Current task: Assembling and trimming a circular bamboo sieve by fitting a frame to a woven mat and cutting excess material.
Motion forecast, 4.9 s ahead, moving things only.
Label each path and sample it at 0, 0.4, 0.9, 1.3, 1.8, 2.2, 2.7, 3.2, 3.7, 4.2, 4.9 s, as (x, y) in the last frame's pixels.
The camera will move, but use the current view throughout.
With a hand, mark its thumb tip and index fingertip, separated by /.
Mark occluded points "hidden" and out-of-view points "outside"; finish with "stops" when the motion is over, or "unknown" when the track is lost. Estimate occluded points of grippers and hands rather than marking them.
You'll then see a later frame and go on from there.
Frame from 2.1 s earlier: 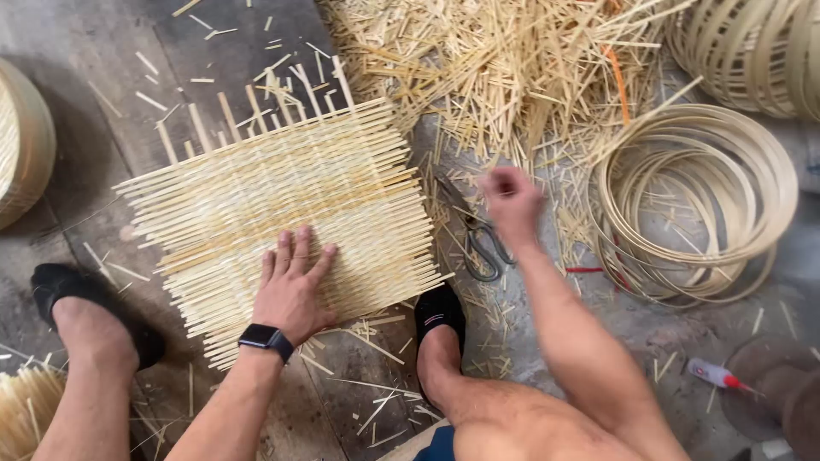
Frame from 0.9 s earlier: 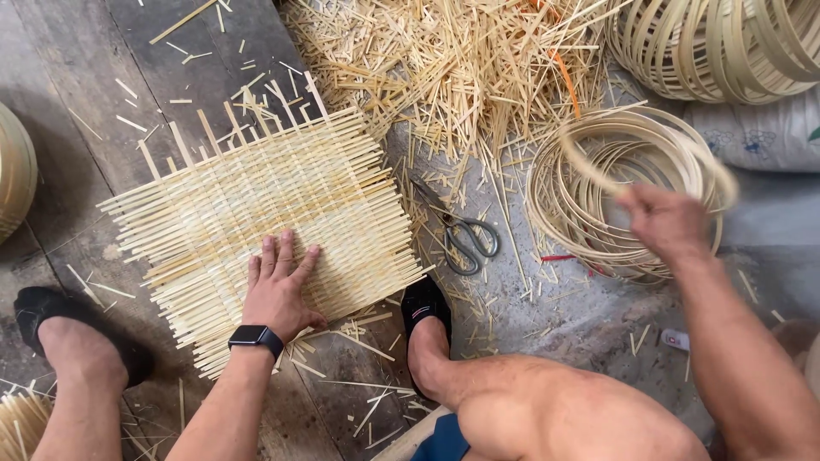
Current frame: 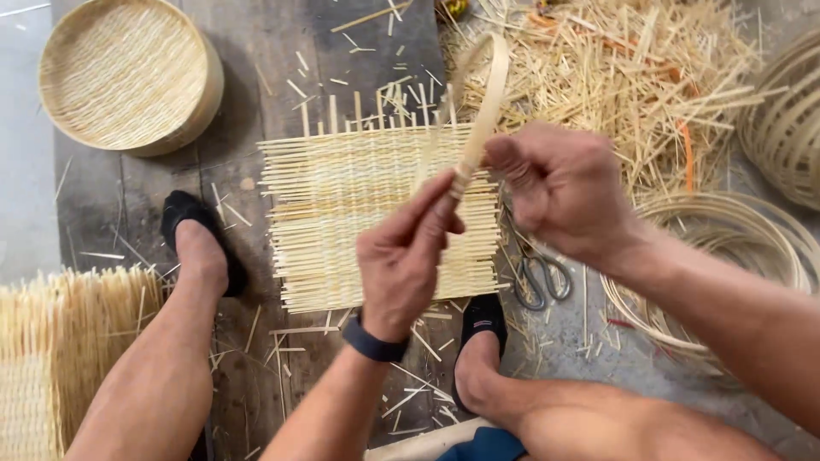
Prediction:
bamboo hoop: (464, 122) (471, 285) (461, 299) (381, 128) (383, 163) (381, 170) (391, 192) (388, 197) (388, 201) (386, 197) (380, 188)
left hand: (447, 209)/(445, 173) (332, 151)/(402, 195) (333, 135)/(371, 224) (229, 167)/(264, 165) (243, 142)/(258, 170) (279, 179)/(287, 171) (317, 214)/(306, 207) (316, 219)/(308, 214) (317, 218)/(308, 215) (315, 221)/(308, 216) (365, 138)/(356, 123)
right hand: (492, 160)/(504, 182) (416, 196)/(461, 172) (381, 208)/(431, 194) (529, 112)/(496, 126) (518, 118)/(483, 135) (469, 169)/(476, 156) (466, 189)/(470, 181) (461, 193)/(464, 188) (464, 195)/(468, 193) (461, 193)/(467, 191) (344, 288)/(344, 234)

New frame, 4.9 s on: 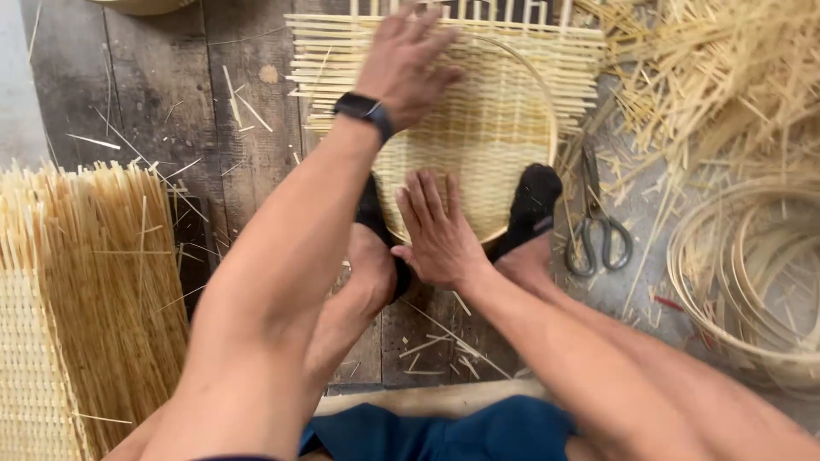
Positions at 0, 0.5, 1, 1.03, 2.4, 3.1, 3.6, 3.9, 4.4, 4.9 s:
woven bamboo mat: (455, 134) (468, 136) (466, 157) (466, 158) (462, 161) (451, 127) (443, 155) (447, 153) (472, 170) (470, 179)
bamboo hoop: (461, 141) (471, 138) (473, 152) (472, 153) (464, 160) (451, 127) (443, 155) (447, 153) (475, 170) (473, 179)
metal scissors: (594, 220) (594, 220) (594, 220) (594, 220) (594, 220) (594, 220) (594, 220) (594, 220) (594, 220) (570, 213)
left hand: (454, 57)/(445, 27) (468, 39)/(470, 27) (475, 51)/(476, 42) (478, 52)/(476, 44) (430, 48)/(411, 65) (304, 99)/(305, 120) (347, 124)/(347, 135) (336, 112)/(353, 138) (343, 120)/(361, 119) (490, 227)/(506, 122)
right hand: (392, 260)/(401, 193) (407, 239)/(405, 199) (489, 70)/(493, 30) (488, 66)/(492, 36) (538, 67)/(528, 101) (771, 110)/(780, 133) (541, 190)/(551, 176) (557, 144)/(549, 165) (605, 167)/(567, 160) (568, 249)/(596, 230)

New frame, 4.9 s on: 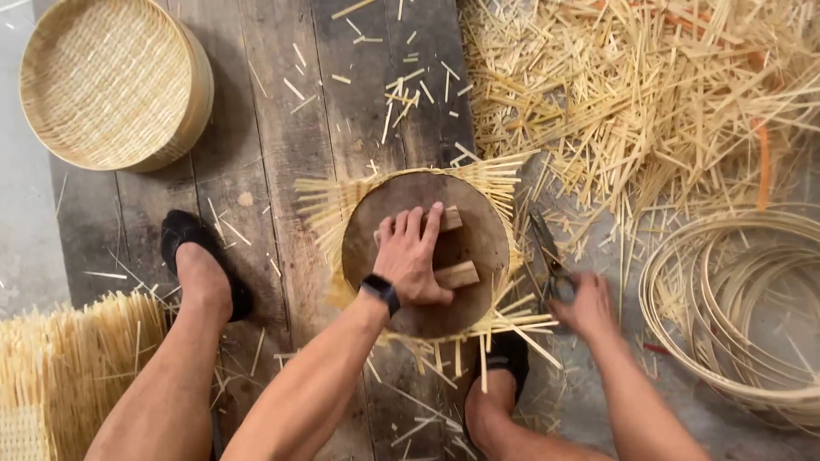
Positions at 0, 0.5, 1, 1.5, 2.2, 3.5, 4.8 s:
woven bamboo mat: (423, 254) (419, 262) (411, 248) (414, 250) (415, 249) (412, 250) (402, 257)
bamboo hoop: (425, 254) (419, 262) (411, 248) (414, 250) (415, 249) (412, 250) (402, 257)
round wooden mold: (425, 254) (419, 262) (410, 249) (412, 251) (416, 248) (414, 250) (405, 257)
metal scissors: (553, 262) (564, 293) (512, 233) (498, 215) (522, 232) (497, 216) (487, 222)
left hand: (446, 295)/(437, 202) (419, 311)/(445, 219) (466, 260)/(404, 211) (463, 278)/(414, 212) (447, 294)/(437, 216) (418, 297)/(440, 244) (456, 251)/(378, 230)
right hand: (553, 300)/(577, 276) (566, 323)/(572, 305) (510, 251)/(541, 235) (504, 224)/(533, 214) (536, 232)/(550, 234) (511, 222)/(527, 208) (503, 220)/(521, 213)

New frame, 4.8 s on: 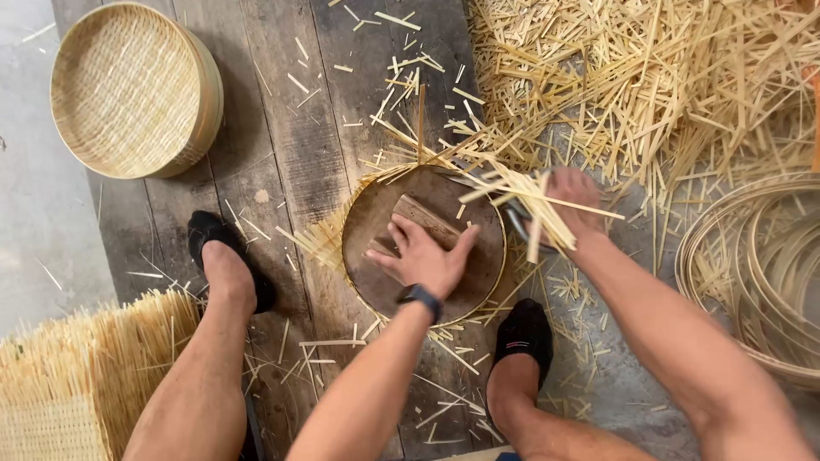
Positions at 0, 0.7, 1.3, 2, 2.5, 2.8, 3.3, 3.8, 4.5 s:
metal scissors: (512, 205) (518, 212) (518, 201) (535, 205) (532, 202) (501, 192) (501, 196) (496, 190) (506, 198)
left hand: (476, 236)/(397, 218) (474, 265)/(406, 213) (464, 292)/(432, 214) (435, 285)/(453, 225) (430, 299)/(453, 243) (431, 285)/(455, 239) (425, 288)/(457, 260) (418, 291)/(451, 278) (462, 252)/(388, 228)
right hand: (528, 202)/(548, 193) (534, 209)/(547, 202) (535, 205)/(551, 204) (555, 214)/(561, 209) (552, 209)/(562, 203) (516, 196)/(533, 179) (516, 201)/(539, 182) (530, 196)/(536, 175) (535, 207)/(543, 203)

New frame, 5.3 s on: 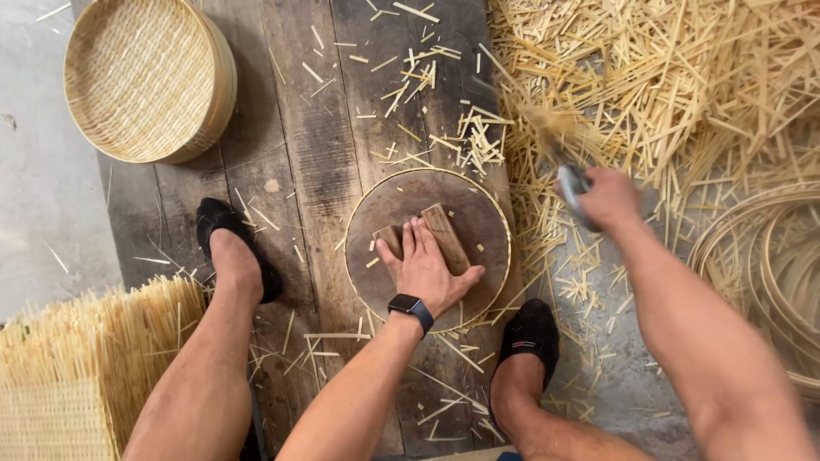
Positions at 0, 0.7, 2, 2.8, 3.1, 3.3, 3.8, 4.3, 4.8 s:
woven bamboo mat: (428, 250) (432, 252) (440, 259) (439, 253) (441, 242) (445, 224) (410, 193) (455, 194) (387, 211)
bamboo hoop: (428, 250) (432, 252) (440, 259) (439, 253) (441, 242) (445, 224) (415, 198) (455, 197) (387, 211)
round wooden mold: (428, 250) (428, 255) (442, 260) (444, 249) (445, 236) (447, 219) (434, 191) (472, 200) (549, 293)
metal scissors: (570, 179) (647, 148) (605, 213) stops
left hand: (480, 269)/(414, 217) (441, 181)/(434, 162) (373, 227)/(371, 226) (387, 297)/(397, 301) (411, 304)/(418, 301) (430, 298)/(433, 299) (388, 271)/(368, 229) (426, 208)/(414, 171) (330, 192)/(339, 181)
right hand: (554, 190)/(575, 200) (615, 172)/(644, 190) (516, 275)/(526, 279) (516, 277)/(516, 278) (511, 280)/(506, 277) (512, 268)/(509, 269) (471, 244)/(458, 211) (453, 231)/(453, 199) (505, 267)/(498, 231)

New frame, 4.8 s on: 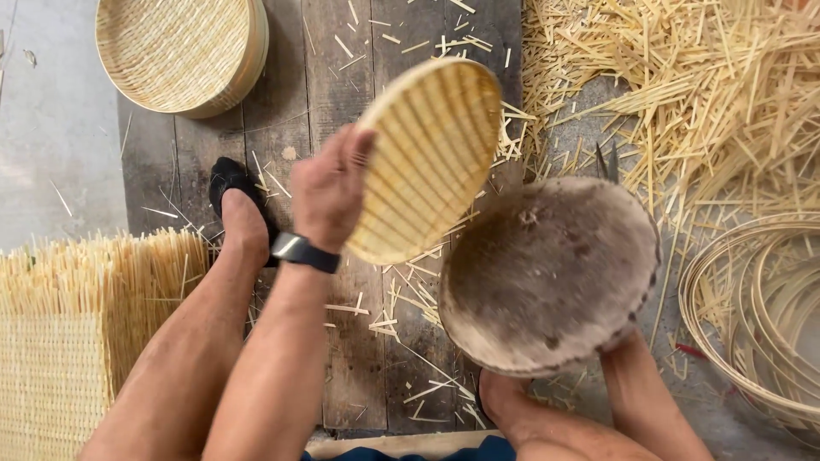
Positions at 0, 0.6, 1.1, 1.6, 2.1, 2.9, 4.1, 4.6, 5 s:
woven bamboo mat: (423, 161) (394, 180) (450, 193) (411, 127) (160, 32) (134, 33) stops
bamboo hoop: (423, 161) (394, 180) (450, 193) (411, 127) (160, 32) (134, 33) stops
round wooden mold: (548, 277) (482, 214) (473, 208) (463, 202) (463, 202) (463, 202) (463, 202) (463, 202) hidden
woven bamboo mat: hidden hidden hidden hidden (13, 343) (13, 343) (13, 343) (35, 359) (424, 192)
left hand: (366, 142)/(369, 139) (293, 126)/(315, 144) (466, 233)/(468, 177) (356, 219)/(386, 201) (216, 99)/(223, 83) (179, 156)/(137, 114) (222, 145)/(226, 66) (219, 246)/(254, 172) (424, 305)/(452, 275)
right hand: (510, 247)/(507, 215) (515, 277)/(499, 260) (511, 298)/(506, 292) (507, 299)/(506, 292) (517, 301)/(513, 295) (538, 257)/(530, 255) (465, 301)/(460, 302) (501, 276)/(492, 277) (572, 183)/(532, 191)

